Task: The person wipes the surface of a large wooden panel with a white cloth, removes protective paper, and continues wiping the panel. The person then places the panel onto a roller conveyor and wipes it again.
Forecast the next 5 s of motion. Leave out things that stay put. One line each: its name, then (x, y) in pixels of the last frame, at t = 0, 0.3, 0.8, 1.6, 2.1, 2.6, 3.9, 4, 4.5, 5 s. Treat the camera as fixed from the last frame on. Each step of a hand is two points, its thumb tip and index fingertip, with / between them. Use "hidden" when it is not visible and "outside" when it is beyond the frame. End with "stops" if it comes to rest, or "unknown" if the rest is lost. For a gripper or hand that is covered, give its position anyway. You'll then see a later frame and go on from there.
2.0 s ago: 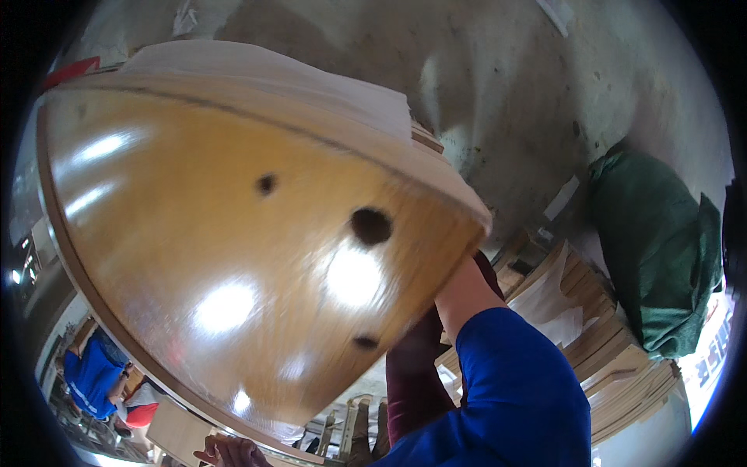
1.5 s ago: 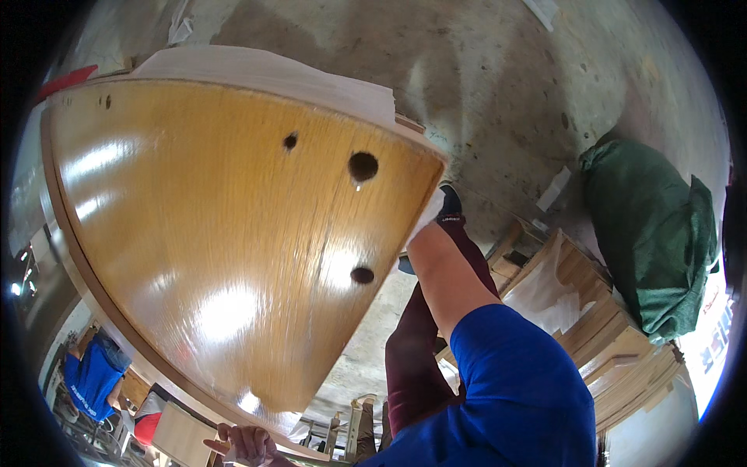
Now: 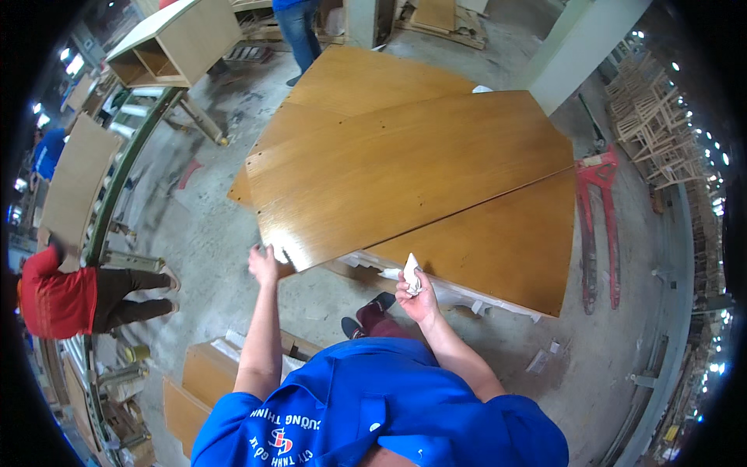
small white glue squeeze bag: (411, 276) (396, 240) (381, 234) (259, 224) (253, 247) (254, 241) (251, 185) (251, 179) (254, 147) (254, 141)
flat glossy brown wooden panel: (409, 167) (418, 172) (411, 178) (342, 176) (342, 176) (342, 176) (342, 176) (342, 176) (337, 162) (342, 161)
left hand: (271, 243)/(258, 243) (281, 249)/(279, 261) (251, 237)/(255, 250) (260, 311)/(270, 322) (270, 309)/(281, 317) (267, 316)/(276, 325) (303, 227)/(298, 232) stops
right hand: (412, 269)/(402, 265) (400, 241)/(389, 229) (386, 227)/(371, 222) (254, 223)/(255, 221) (248, 248)/(252, 243) (248, 243)/(253, 238) (246, 181)/(253, 179) (245, 175)/(253, 173) (246, 144)/(255, 142) (247, 137)/(256, 134)

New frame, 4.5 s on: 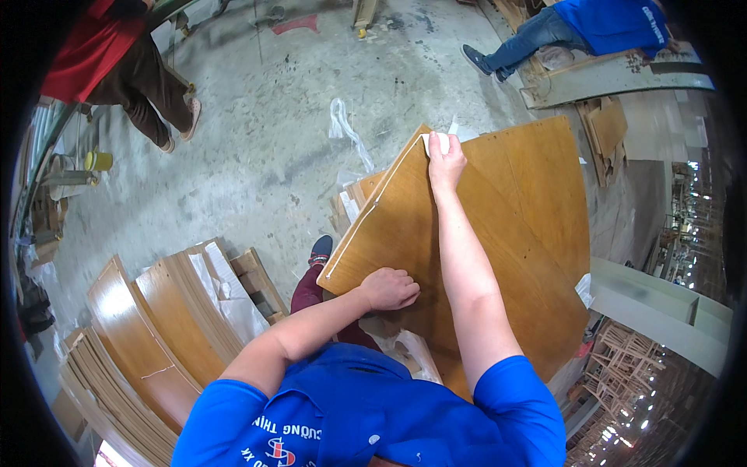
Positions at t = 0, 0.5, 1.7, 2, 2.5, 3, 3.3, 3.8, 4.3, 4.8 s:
small white glue squeeze bag: (435, 144) (440, 135) (450, 151) (466, 166) (511, 218) (515, 221) (530, 241) (550, 267) (551, 266) (565, 286)
flat glossy brown wooden panel: (484, 259) (489, 264) (493, 283) (489, 292) (497, 296) (504, 294) (510, 299) (507, 303) (509, 305) (514, 310)
left hand: (417, 295)/(406, 293) (417, 296)/(407, 293) (413, 293)/(403, 292) (411, 291)/(400, 290) (406, 287)/(396, 288) (407, 287)/(400, 287) (466, 295)/(459, 293) (517, 302)/(519, 297) (517, 298)/(526, 290) (513, 296)/(522, 287)
right hand: (433, 133)/(440, 137) (440, 125)/(448, 127) (450, 142)/(455, 144) (468, 158)/(472, 160) (516, 210)/(518, 213) (521, 217)/(522, 219) (536, 236)/(536, 238) (557, 264)/(555, 266) (557, 264)/(555, 265) (571, 284)/(568, 285)

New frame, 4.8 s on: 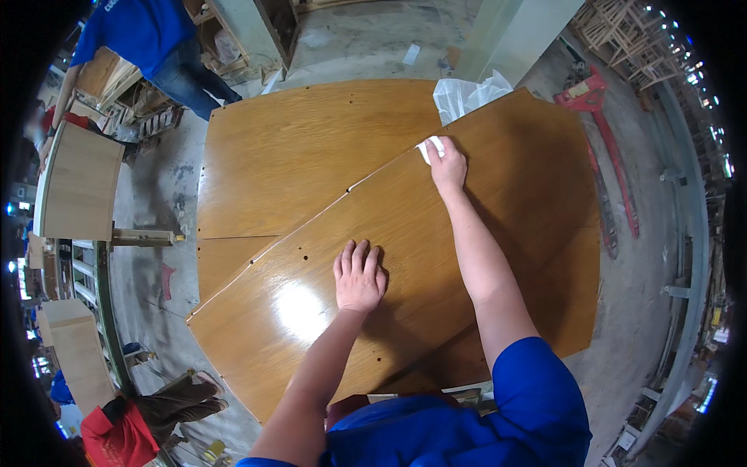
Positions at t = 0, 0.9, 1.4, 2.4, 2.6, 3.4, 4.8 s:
small white glue squeeze bag: (431, 148) (458, 132) (465, 128) (507, 106) (522, 100) (533, 95) (567, 150)
flat glossy brown wooden panel: (409, 266) hidden hidden (425, 240) (427, 238) (426, 234) (438, 233)
right hand: (428, 139)/(436, 138) (457, 124)/(462, 125) (463, 119)/(464, 118) (509, 96)/(513, 99) (524, 90)/(527, 94) (537, 86)/(538, 91) (573, 143)/(573, 149)

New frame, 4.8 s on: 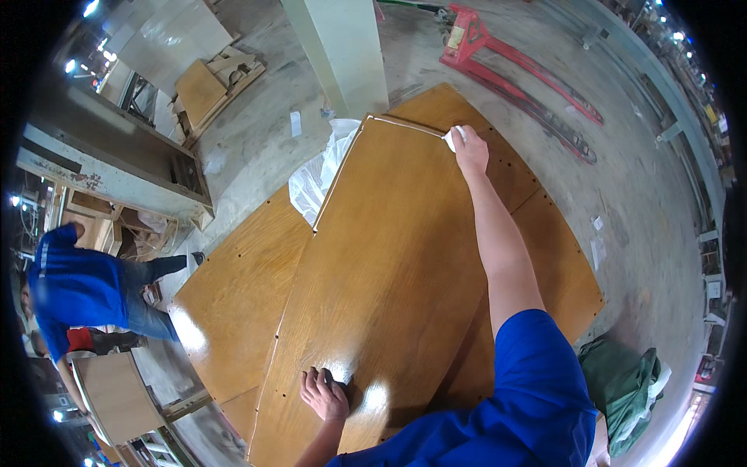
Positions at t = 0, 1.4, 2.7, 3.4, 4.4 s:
small white glue squeeze bag: (454, 138) (507, 181) (322, 243) (382, 340) (390, 424)
flat glossy brown wooden panel: (379, 309) (368, 332) (358, 347) (365, 368) (342, 407)
left hand: (333, 384)/(321, 372) (338, 377)/(326, 364) (343, 376)/(328, 364) (337, 374)/(324, 362) (345, 451)/(331, 447)
right hand: (453, 127)/(460, 129) (503, 175)/(488, 173) (312, 239)/(320, 229) (378, 326)/(362, 325) (382, 424)/(383, 417)

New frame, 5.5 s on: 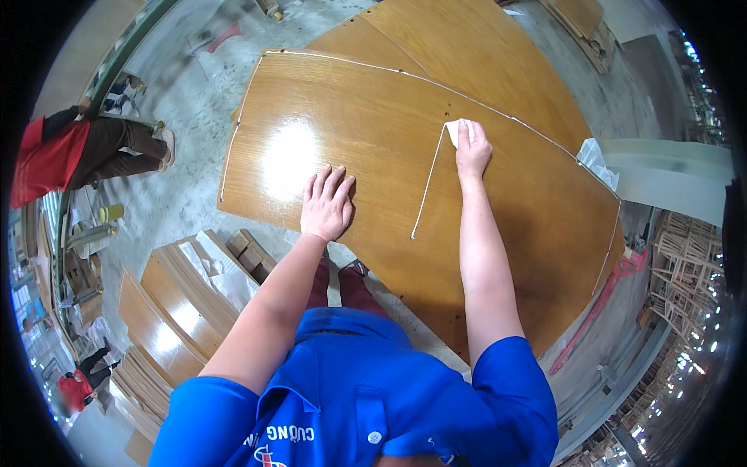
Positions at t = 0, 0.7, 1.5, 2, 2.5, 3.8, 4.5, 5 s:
small white glue squeeze bag: (458, 132) (464, 109) (331, 172) (123, 140) (88, 156) (65, 290) (52, 239) (55, 229)
left hand: (347, 199)/(352, 177) (349, 200)/(354, 178) (277, 236)/(285, 226) (141, 284)/(143, 280) (131, 231)/(135, 228) (102, 301)/(105, 299) (59, 269)/(56, 267) (53, 250)/(48, 243)
right hand: (461, 121)/(465, 121) (469, 96)/(472, 98) (334, 174)/(330, 139) (122, 123)/(110, 144) (85, 148)/(83, 164) (64, 286)/(65, 297) (50, 232)/(51, 243) (55, 222)/(54, 225)

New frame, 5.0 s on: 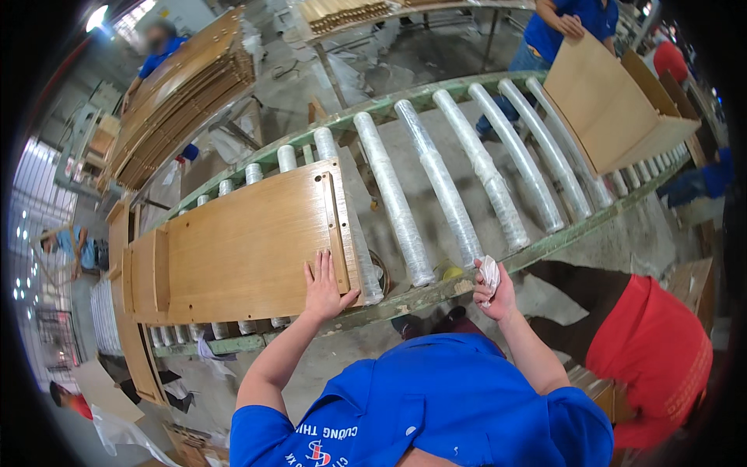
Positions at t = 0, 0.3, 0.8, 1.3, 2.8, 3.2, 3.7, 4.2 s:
small white glue squeeze bag: (489, 274) (465, 255) (449, 158) (448, 135) (506, 211) (468, 129) (448, 120) (463, 142)
light wooden panel with battens: (239, 255) (269, 239) (320, 215) hidden (331, 216) (332, 207) (327, 211) (321, 215)
right hand: (499, 262)/(477, 260) (478, 244)/(455, 240) (461, 146)/(450, 153) (449, 128)/(452, 134) (513, 203)/(504, 201) (466, 120)/(467, 125) (443, 116)/(452, 119) (457, 140)/(465, 142)

